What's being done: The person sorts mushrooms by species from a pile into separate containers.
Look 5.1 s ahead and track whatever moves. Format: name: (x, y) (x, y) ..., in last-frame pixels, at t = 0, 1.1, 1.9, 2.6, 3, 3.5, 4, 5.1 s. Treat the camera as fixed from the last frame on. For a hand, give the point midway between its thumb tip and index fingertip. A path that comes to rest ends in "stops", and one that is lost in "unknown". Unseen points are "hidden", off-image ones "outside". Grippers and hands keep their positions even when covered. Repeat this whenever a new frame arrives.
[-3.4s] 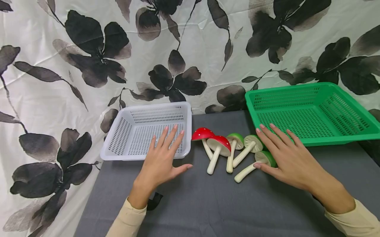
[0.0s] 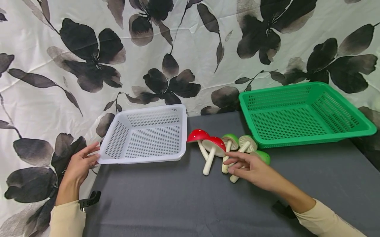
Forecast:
red-capped toy mushroom: (213, 151) (213, 151) (214, 149) (215, 145) (214, 140) (215, 134) (214, 129) (209, 126)
right hand: (231, 163) (217, 162) (217, 160) (222, 153) (222, 147) (223, 141) (221, 136) (216, 132)

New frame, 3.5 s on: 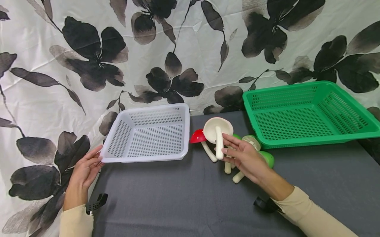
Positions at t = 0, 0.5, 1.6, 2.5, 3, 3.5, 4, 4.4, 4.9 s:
red-capped toy mushroom: (218, 134) (217, 129) (212, 125) (205, 124) (199, 122) (195, 119) (183, 116) (172, 117) (167, 127)
right hand: (227, 141) (225, 136) (219, 132) (212, 131) (206, 129) (202, 125) (190, 123) (178, 123) (177, 128)

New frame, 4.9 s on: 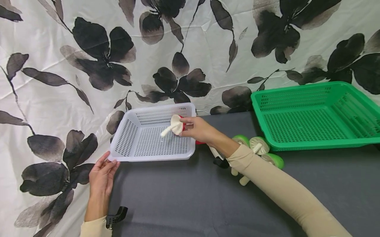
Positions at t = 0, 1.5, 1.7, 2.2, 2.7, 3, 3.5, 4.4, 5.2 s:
red-capped toy mushroom: (174, 126) (173, 137) stops
red-capped toy mushroom: (202, 143) (202, 143) (202, 143) (202, 143) (202, 143) (207, 148) (205, 149) (210, 139) (205, 128)
right hand: (184, 128) (215, 144) (216, 147) (215, 150) (215, 151) (214, 152) (212, 154) (215, 145) (211, 133)

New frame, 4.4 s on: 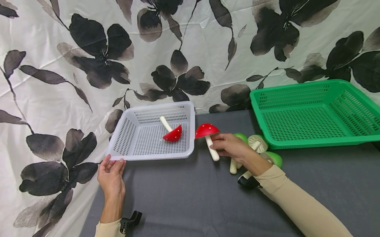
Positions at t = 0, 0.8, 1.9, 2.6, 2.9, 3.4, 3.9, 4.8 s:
red-capped toy mushroom: (208, 136) (204, 125) (185, 120) (168, 125) (162, 125) (158, 136) (141, 139) (141, 139)
right hand: (214, 143) (210, 132) (191, 126) (173, 130) (167, 130) (164, 132) (182, 127) (204, 129)

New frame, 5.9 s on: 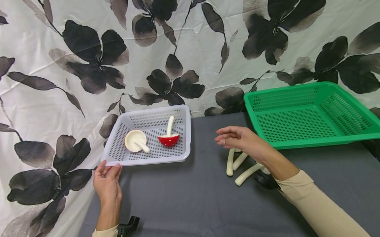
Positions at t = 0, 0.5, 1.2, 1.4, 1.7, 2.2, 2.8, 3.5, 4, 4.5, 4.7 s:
left hand: (117, 162) (112, 163) (125, 145) (139, 140) (157, 138) (186, 144) (209, 152) (217, 154) (219, 155) (225, 155) (227, 155)
right hand: (223, 137) (232, 141) (251, 136) (261, 132) (281, 129) (314, 132) (350, 141) (367, 138) stops

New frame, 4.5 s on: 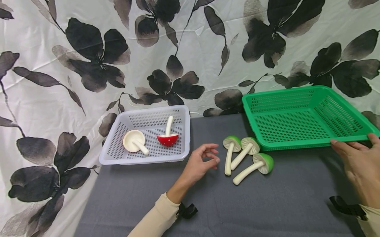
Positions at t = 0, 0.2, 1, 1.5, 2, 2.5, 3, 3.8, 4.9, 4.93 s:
green-capped toy mushroom: (230, 150) (230, 150) (230, 150) (230, 150) (230, 151) (231, 144) (236, 136) (253, 119) (265, 112) (267, 112)
left hand: (224, 154) (226, 153) (230, 153) (234, 155) (233, 157) (236, 150) (240, 142) (258, 124) (265, 115) (264, 116)

